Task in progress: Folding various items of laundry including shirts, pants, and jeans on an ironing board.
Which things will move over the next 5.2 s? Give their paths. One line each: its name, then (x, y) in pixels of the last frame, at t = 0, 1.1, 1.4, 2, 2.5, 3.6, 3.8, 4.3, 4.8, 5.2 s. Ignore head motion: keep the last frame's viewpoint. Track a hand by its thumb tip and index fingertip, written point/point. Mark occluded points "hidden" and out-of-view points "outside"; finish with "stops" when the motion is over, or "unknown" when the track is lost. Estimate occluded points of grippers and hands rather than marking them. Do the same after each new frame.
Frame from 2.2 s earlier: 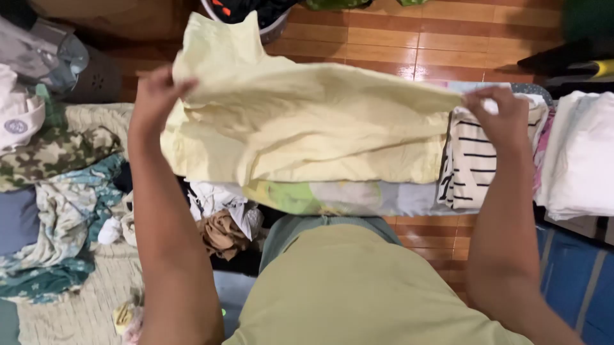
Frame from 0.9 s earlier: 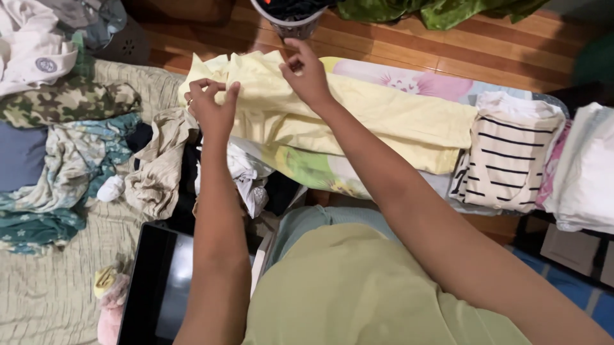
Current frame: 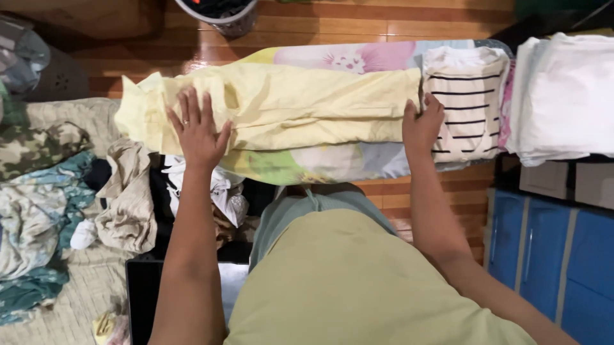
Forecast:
pale yellow dress: (273, 107) (251, 112) (248, 109) (302, 112) (273, 118) (302, 112) (301, 112) (307, 110) stops
left hand: (230, 121)/(205, 92) (240, 126)/(237, 107) (214, 124)/(208, 102) (266, 145)/(268, 125) (218, 132)/(213, 129) (276, 116)/(271, 121) (263, 108)/(262, 111) (284, 119)/(273, 103) (292, 87)/(286, 79) (274, 86)/(266, 88)
right hand: (409, 104)/(424, 94) (330, 118)/(330, 112) (344, 126)/(352, 120) (368, 104)/(388, 89) (241, 170)/(234, 129) (339, 124)/(341, 126) (336, 119)/(334, 124) (334, 133)/(336, 128) (336, 135)/(341, 132) (341, 125)/(351, 123)

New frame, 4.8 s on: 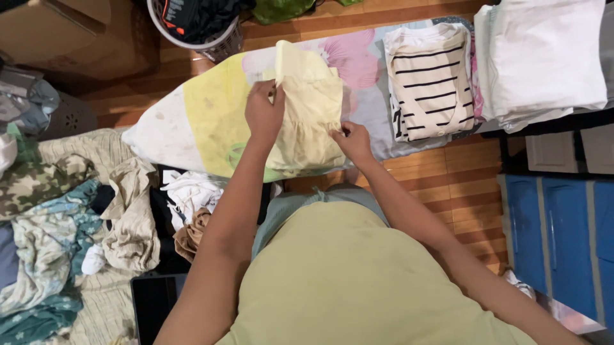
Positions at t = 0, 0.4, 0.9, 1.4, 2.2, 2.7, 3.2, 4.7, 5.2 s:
pale yellow dress: (307, 110) (304, 110) (297, 111) (297, 116) (303, 123) stops
left hand: (281, 89)/(275, 82) (266, 92)/(260, 95) (263, 111)/(257, 104) (280, 95)/(279, 55) (288, 94)/(280, 81) (276, 90)/(260, 69) (301, 84)/(297, 65) (275, 113)/(271, 102) (272, 92)/(252, 88)
right hand: (331, 132)/(336, 129) (334, 121)/(344, 119) (330, 102)/(334, 98) (316, 89)/(307, 76) (316, 94)/(321, 84) (329, 84)/(335, 81) (318, 104)/(308, 82) (326, 107)/(324, 95) (335, 92)/(345, 90)

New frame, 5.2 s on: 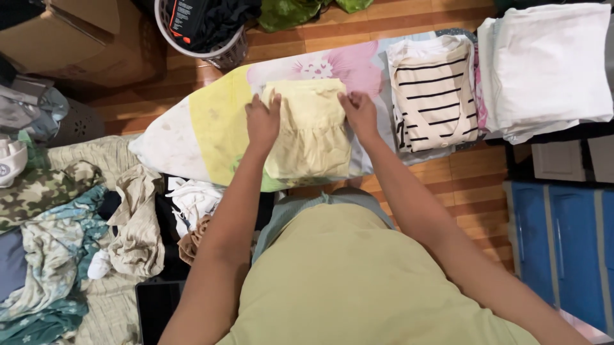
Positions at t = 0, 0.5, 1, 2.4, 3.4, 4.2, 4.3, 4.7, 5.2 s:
pale yellow dress: (307, 127) (367, 111) (438, 96) (422, 136) stops
tan elastic-waist pants: (193, 240) (193, 240) (193, 240) (193, 240) (213, 280) (254, 156) (269, 157) (264, 163) (255, 167)
left hand: (277, 95)/(257, 92) (331, 77)/(333, 86) (415, 69)/(406, 73) (234, 228)/(236, 222) (192, 292)/(190, 287) (165, 250)/(142, 234) (228, 219)/(207, 202) (317, 210)/(321, 183) (216, 187)/(170, 174)
right hand: (340, 96)/(350, 93) (397, 83)/(400, 86) (467, 71)/(482, 57) (254, 234)/(241, 232) (219, 293)/(210, 282) (257, 113)/(246, 110) (306, 117)/(302, 117) (327, 173)/(327, 156) (320, 152)/(309, 141)

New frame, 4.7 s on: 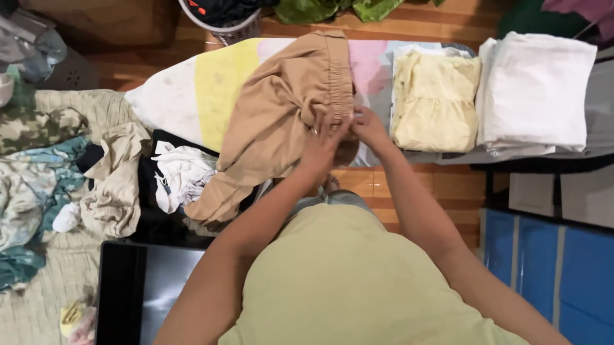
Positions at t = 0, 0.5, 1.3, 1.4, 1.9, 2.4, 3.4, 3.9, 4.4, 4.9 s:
tan elastic-waist pants: (283, 110) (274, 113) (287, 110) (289, 109) (282, 110) (297, 129) (293, 142) (294, 147) stops
left hand: (336, 153)/(349, 121) (239, 112)/(196, 88) (294, 119)/(281, 115) (291, 114)/(282, 108) (269, 102)/(276, 87) (304, 84)/(306, 73) (312, 105)/(319, 99) (315, 109)/(317, 108) (312, 113)/(318, 106) (315, 116)/(317, 113)
right hand: (349, 125)/(350, 109) (348, 98)/(339, 85) (369, 86)/(346, 67) (363, 88)/(340, 79) (363, 75)/(362, 71) (326, 95)/(321, 74) (325, 98)/(323, 92) (327, 115)/(323, 105) (327, 111)/(322, 105) (326, 110)/(323, 106)

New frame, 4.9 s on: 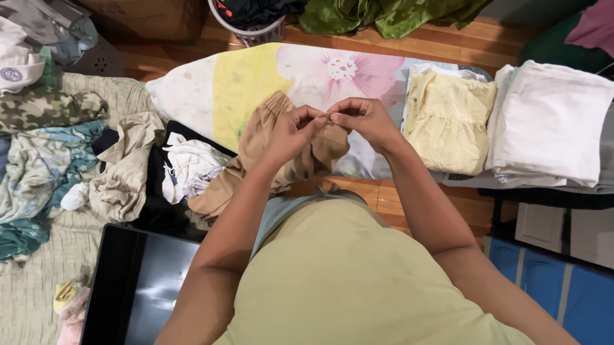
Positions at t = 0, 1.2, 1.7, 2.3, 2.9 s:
tan elastic-waist pants: (297, 153) (356, 197) (544, 233) (548, 238) (470, 223)
left hand: (323, 121)/(325, 118) (304, 207)/(302, 195) (507, 197)/(511, 198) (434, 235)/(428, 219) (448, 184)/(432, 174)
right hand: (334, 116)/(332, 112) (437, 195)/(432, 188) outside outside (563, 249)/(554, 234)

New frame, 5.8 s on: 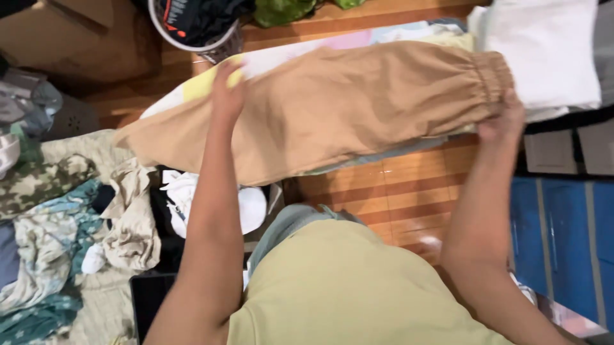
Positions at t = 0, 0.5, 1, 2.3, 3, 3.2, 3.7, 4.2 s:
tan elastic-waist pants: (331, 105) (319, 104) (284, 101) (295, 119) (296, 112) (293, 112) (292, 109) (287, 106)
left hand: (242, 78)/(240, 65) (186, 168)/(219, 163) (63, 163)/(75, 145) (124, 185)/(133, 171) (159, 189)/(168, 183) (176, 171)/(191, 168) (160, 172)/(176, 168) (137, 178)/(146, 170)

